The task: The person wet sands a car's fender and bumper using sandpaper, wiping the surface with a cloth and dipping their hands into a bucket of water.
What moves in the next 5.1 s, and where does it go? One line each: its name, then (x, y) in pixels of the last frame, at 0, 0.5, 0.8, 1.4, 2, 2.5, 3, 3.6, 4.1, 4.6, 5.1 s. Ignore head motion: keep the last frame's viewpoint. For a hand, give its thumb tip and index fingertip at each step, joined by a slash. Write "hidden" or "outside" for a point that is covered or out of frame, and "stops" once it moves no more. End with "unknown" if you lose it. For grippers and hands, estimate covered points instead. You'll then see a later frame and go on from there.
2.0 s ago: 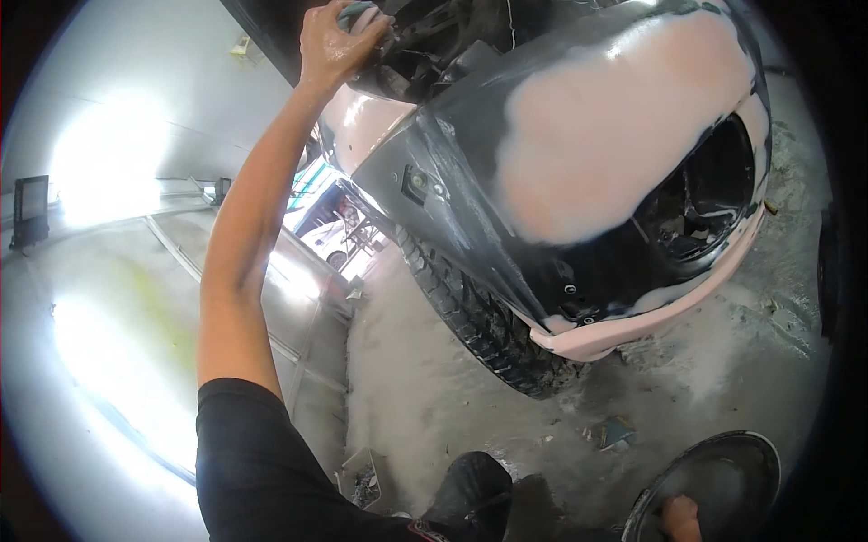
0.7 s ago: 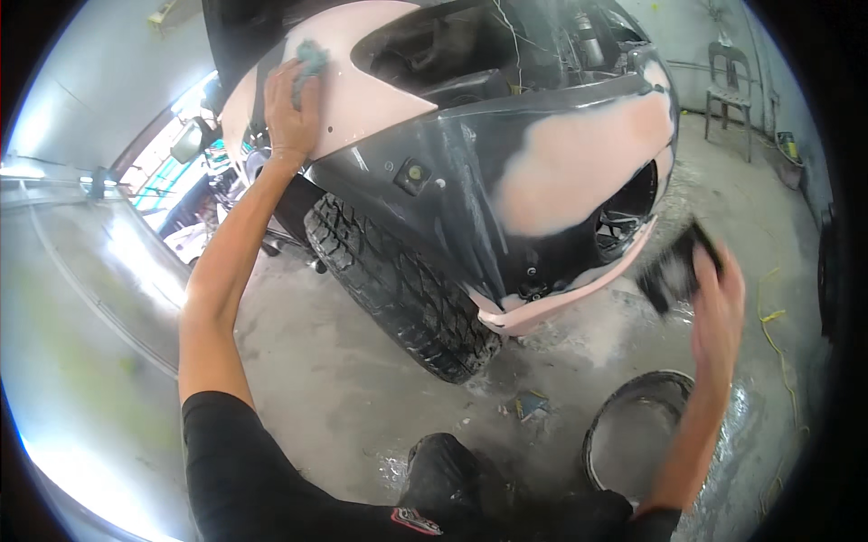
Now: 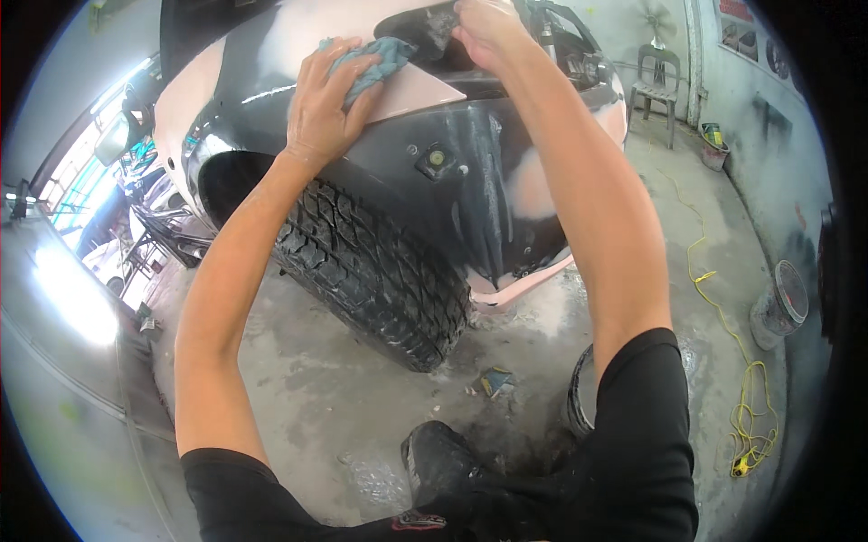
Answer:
blue wiping cloth: (377, 61) (422, 78) (449, 89) (498, 114) (306, 243) (363, 224) (363, 220) (365, 225) (362, 230) stops
dark folded sandpaper: (441, 30) (528, 38) (663, 172) (618, 399) (602, 385) hidden hidden (356, 118) (357, 126) (407, 95) (459, 68)
left hand: (367, 85)/(371, 58) (295, 43)/(294, 31) (327, 53)/(317, 32) (471, 111)/(486, 96) (298, 240)/(300, 220) (342, 225)/(335, 212) (351, 225)/(342, 210) (356, 225)/(346, 212) (353, 225)/(344, 211) (350, 228)/(340, 213) (344, 229)/(335, 215)
right hand: (449, 6)/(444, 12) (546, 3)/(542, 1) (681, 145)/(686, 138) (627, 381)/(626, 375) (596, 390)/(599, 385) (624, 366)/(621, 363) (398, 118)/(349, 105) (354, 163)/(319, 150) (343, 167)/(314, 155) (452, 122)/(424, 111) (463, 67)/(454, 57)

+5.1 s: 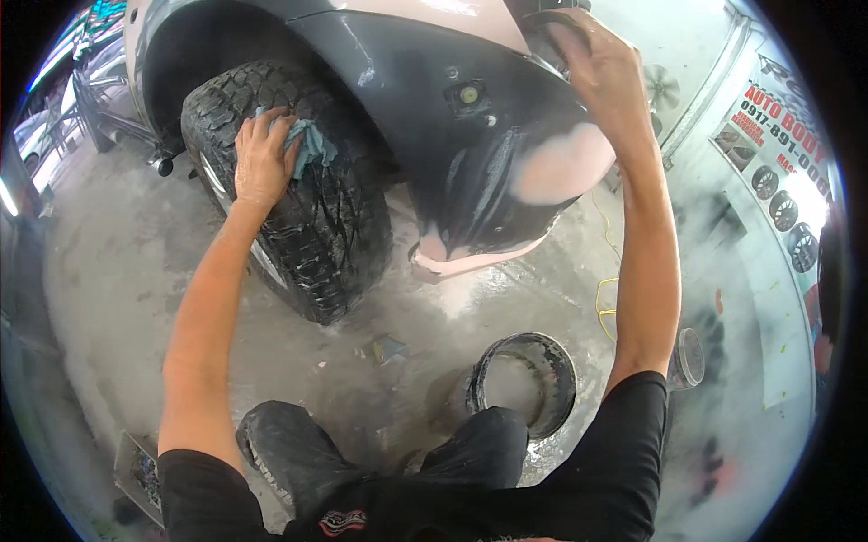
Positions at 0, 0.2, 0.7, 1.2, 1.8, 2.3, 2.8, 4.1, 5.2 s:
dark folded sandpaper: (545, 30) (536, 42) (534, 43) (519, 38) (528, 54) (524, 34) (533, 43) (415, 5) outside
right hand: (553, 31)/(544, 18) (529, 41)/(535, 25) (516, 41)/(529, 28) (485, 33)/(495, 14) (512, 51)/(510, 42) (505, 39)/(512, 28) (502, 37)/(505, 28) (379, 6)/(390, 1) (419, 10)/outside

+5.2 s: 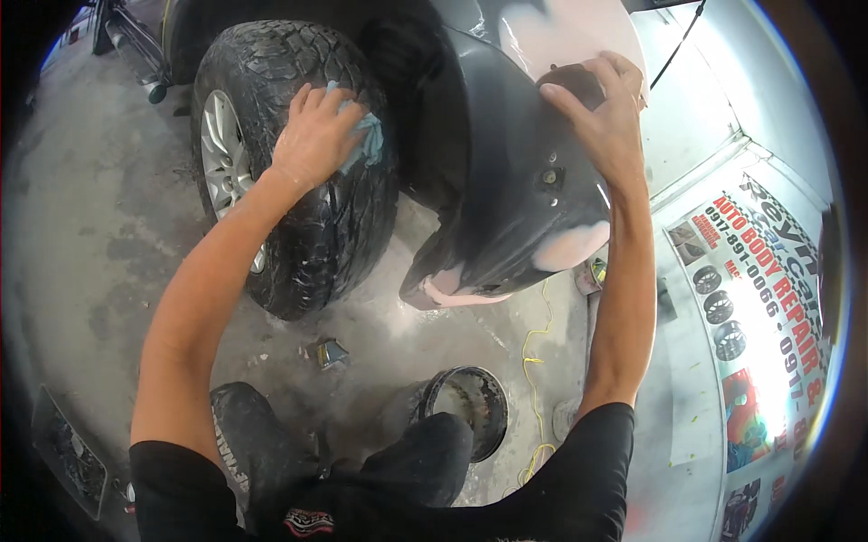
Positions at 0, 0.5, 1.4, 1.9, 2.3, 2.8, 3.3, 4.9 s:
dark folded sandpaper: (572, 85) (525, 38) (561, 65) (488, 22) (513, 28) (587, 103) (592, 130) (561, 111)
right hand: (544, 82)/(572, 58) (513, 59)/(545, 24) (519, 62)/(564, 33) (492, 35)/(550, 16) (505, 41)/(546, 25) (560, 100)/(593, 82) (575, 119)/(579, 116) (551, 100)/(557, 92)

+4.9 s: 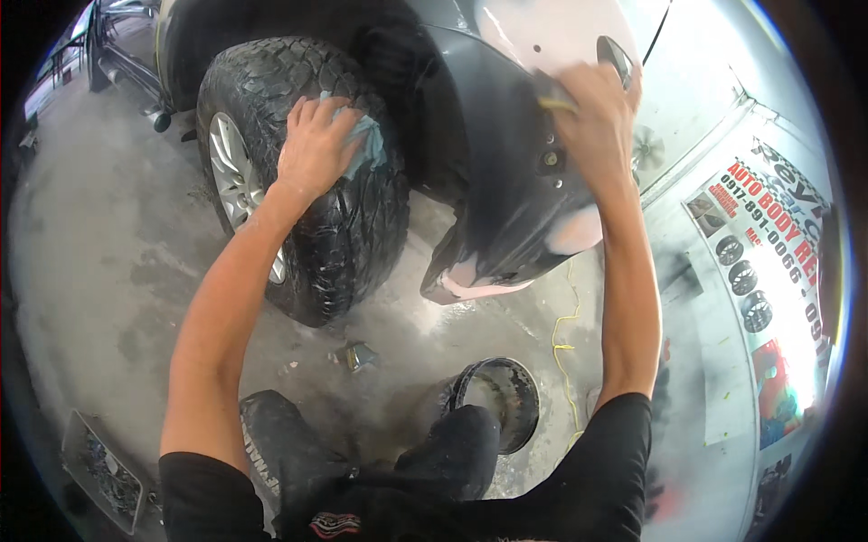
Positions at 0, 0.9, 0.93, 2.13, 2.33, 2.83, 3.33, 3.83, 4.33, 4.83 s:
dark folded sandpaper: (552, 93) (560, 91) (542, 72) (490, 35) (561, 96) (487, 34) (596, 122) (556, 75) (505, 37) (565, 76)
right hand: (541, 84)/(545, 75) (536, 78)/(545, 72) (529, 70)/(538, 62) (497, 51)/(512, 44) (537, 82)/(549, 79) (495, 46)/(504, 34) (589, 120)/(594, 113) (546, 84)/(552, 73) (510, 50)/(519, 39) (552, 82)/(557, 63)

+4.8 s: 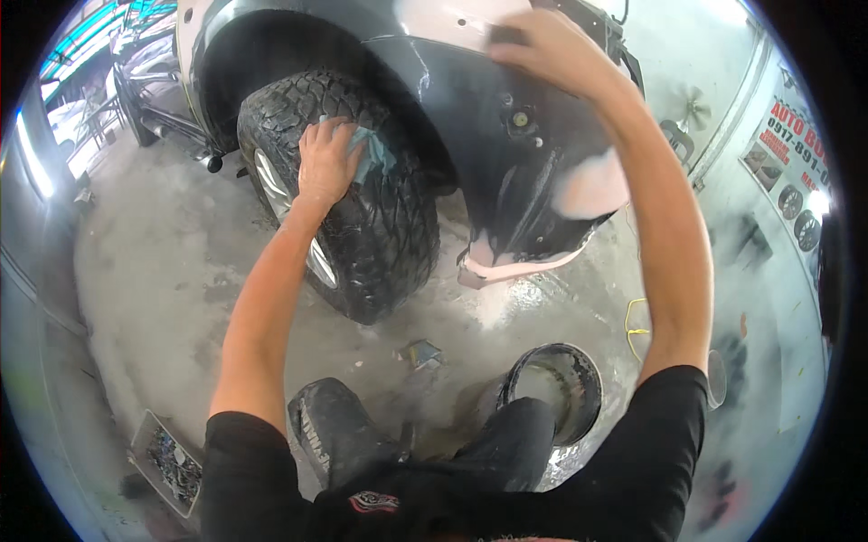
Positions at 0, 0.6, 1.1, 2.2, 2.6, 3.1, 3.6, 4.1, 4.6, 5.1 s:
blue wiping cloth: (372, 150) (406, 14) (611, 183) hidden hidden hidden hidden hidden hidden hidden
dark folded sandpaper: (506, 37) (584, 342) (569, 377) (497, 145) (482, 47) (481, 46) (488, 46) (522, 59) (533, 72) (534, 69)
left hand: (362, 143)/(358, 126) (429, 17)/(417, 1) (647, 240)/(650, 231) (511, 162)/(510, 149) (490, 54)/(500, 40) (490, 52)/(504, 42) (503, 57)/(508, 47) (537, 75)/(548, 66) (546, 75)/(552, 64) (536, 70)/(546, 63)
right hand: (492, 47)/(496, 27) (583, 341)/(588, 342) (569, 367)/(569, 362) (511, 326)/(515, 318) (495, 331)/(502, 329) stops

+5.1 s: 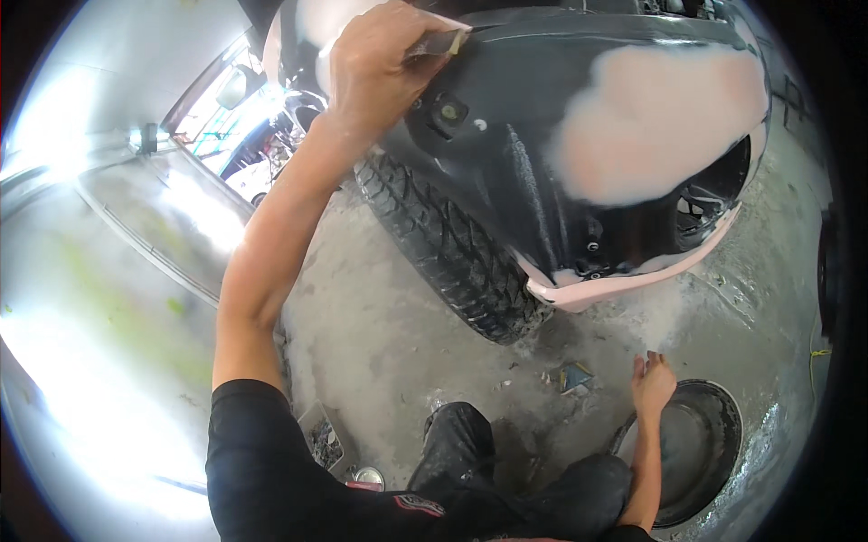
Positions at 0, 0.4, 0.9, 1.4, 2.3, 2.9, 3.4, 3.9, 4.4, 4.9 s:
dark folded sandpaper: (439, 43) (423, 61) (455, 42) (394, 71) (393, 70) (410, 63) (427, 61) (389, 53) (399, 22) (378, 46)
left hand: (451, 40)/(441, 28) (440, 50)/(428, 38) (441, 50)/(455, 33) (398, 69)/(405, 49) (400, 63)/(399, 49) (437, 47)/(439, 32) (441, 51)/(447, 31) (424, 46)/(418, 25) (433, 39)/(422, 22) (439, 46)/(431, 26)

